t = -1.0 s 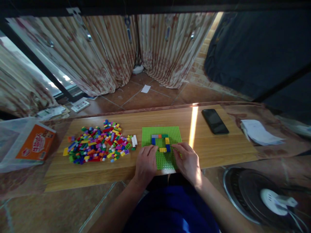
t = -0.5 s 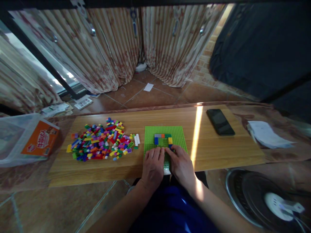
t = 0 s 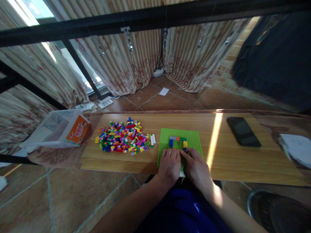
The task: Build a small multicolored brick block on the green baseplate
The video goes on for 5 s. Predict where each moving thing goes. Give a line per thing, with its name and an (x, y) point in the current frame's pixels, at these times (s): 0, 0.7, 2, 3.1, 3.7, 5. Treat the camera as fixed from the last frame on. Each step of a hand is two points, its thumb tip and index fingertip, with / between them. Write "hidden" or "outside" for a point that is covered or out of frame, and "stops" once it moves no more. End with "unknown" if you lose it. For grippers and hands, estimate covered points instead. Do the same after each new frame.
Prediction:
long yellow brick: (97, 139) (97, 139) (97, 139) (96, 141) (106, 145) (134, 142)
left hand: (177, 158)/(178, 153) (170, 152)/(173, 152) (177, 153)/(178, 156) (92, 146)/(94, 138) (111, 149)/(105, 144) (135, 148)/(135, 138)
right hand: (187, 161)/(179, 152) (193, 151)/(191, 150) (185, 153)/(186, 152) (195, 153)/(195, 152) stops

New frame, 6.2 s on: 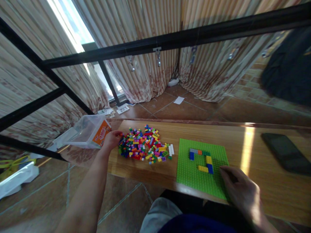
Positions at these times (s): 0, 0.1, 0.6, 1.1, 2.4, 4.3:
small purple brick: hidden (120, 135) (131, 137) (148, 153) (148, 157) hidden
left hand: (123, 136)/(123, 134) (122, 135)/(122, 134) (130, 141)/(132, 135) (153, 156)/(153, 153) (153, 160)/(153, 157) (146, 151)/(145, 151)

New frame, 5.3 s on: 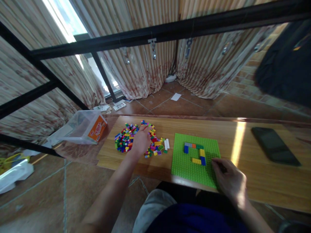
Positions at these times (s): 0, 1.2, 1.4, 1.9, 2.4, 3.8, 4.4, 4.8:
red brick: hidden (163, 157) (170, 164) (157, 153) hidden hidden hidden hidden
long white brick: hidden (162, 147) (169, 147) (158, 140) hidden hidden hidden hidden
left hand: (148, 136)/(153, 130) (165, 150)/(162, 152) (173, 156)/(171, 157) (159, 145)/(160, 150) (148, 141)/(146, 137) (152, 139)/(151, 142) (148, 139)/(149, 137) (143, 146)/(144, 144)
right hand: (213, 163)/(212, 163) (188, 152)/(185, 147) (168, 152)/(166, 149) (159, 143)/(156, 147) (152, 137)/(151, 138) (150, 139)/(146, 143) (158, 136)/(153, 135) (161, 145)/(157, 142)

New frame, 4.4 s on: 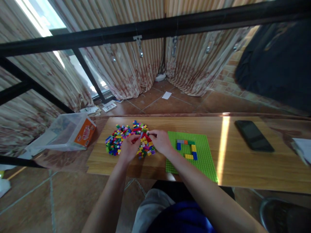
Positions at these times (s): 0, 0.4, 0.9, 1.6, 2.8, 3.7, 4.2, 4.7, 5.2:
long yellow brick: hidden (151, 143) (153, 154) (179, 154) (179, 153) hidden hidden hidden hidden
left hand: (141, 140)/(141, 137) (137, 147)/(137, 144) (153, 156)/(155, 150) (177, 152)/(179, 152) (177, 150)/(178, 151) (185, 168)/(180, 151) (195, 174)/(182, 151) stops
right hand: (151, 135)/(146, 135) (154, 144)/(151, 142) (156, 155)/(152, 155) (181, 162)/(179, 162) (181, 155)/(180, 154) (214, 166)/(210, 164) (212, 167)/(209, 164) (210, 169)/(209, 164) (210, 170)/(208, 164)

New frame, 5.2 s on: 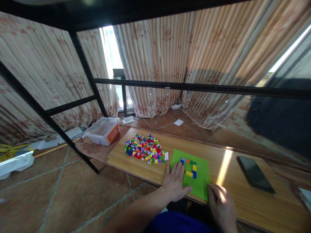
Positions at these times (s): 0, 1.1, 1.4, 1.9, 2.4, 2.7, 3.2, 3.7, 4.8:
long blue brick: hidden hidden hidden hidden hidden hidden hidden (165, 160) (175, 181)
long gray brick: hidden hidden hidden hidden hidden (126, 142) (132, 137) (163, 158) (175, 179)
left hand: (192, 187)/(184, 167) (186, 172)/(185, 170) (187, 174)/(185, 169) (179, 166)/(180, 162) (127, 144)/(128, 141) (128, 144)/(130, 142) (133, 138)/(132, 137) (163, 156)/(163, 158) (177, 174)/(176, 180)
right hand: (208, 191)/(208, 187) (211, 182)/(213, 183) (210, 182)/(212, 183) (211, 183)/(211, 182) (211, 182)/(211, 182) (211, 182)/(211, 182) (211, 181)/(210, 180) (207, 175)/(205, 172) (174, 184)/(173, 185)

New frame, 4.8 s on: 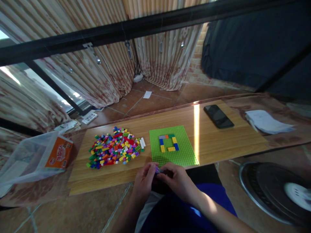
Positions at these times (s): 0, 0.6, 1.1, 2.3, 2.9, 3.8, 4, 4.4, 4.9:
long blue brick: (157, 171) (157, 174) (143, 170) (127, 150) (147, 160) (127, 166) (127, 167) (134, 162) (143, 160)
long gray brick: (157, 168) (158, 170) (154, 159) (157, 161) (164, 159) (159, 155) (159, 155) (157, 153) (167, 159)
left hand: (156, 164)/(159, 167) (158, 168)/(160, 168) (144, 161)/(148, 166) (133, 149)/(133, 144) (153, 164)/(151, 149) (134, 166)/(132, 165) (135, 168)/(132, 167) (140, 163)/(138, 159) (147, 161)/(146, 158)
right hand: (158, 175)/(158, 175) (158, 172)/(157, 177) (155, 160)/(154, 165) (155, 162)/(155, 164) (153, 159)/(151, 158) (133, 148)/(134, 146) (132, 148)/(132, 143) (154, 160)/(150, 152) (166, 163)/(164, 156)

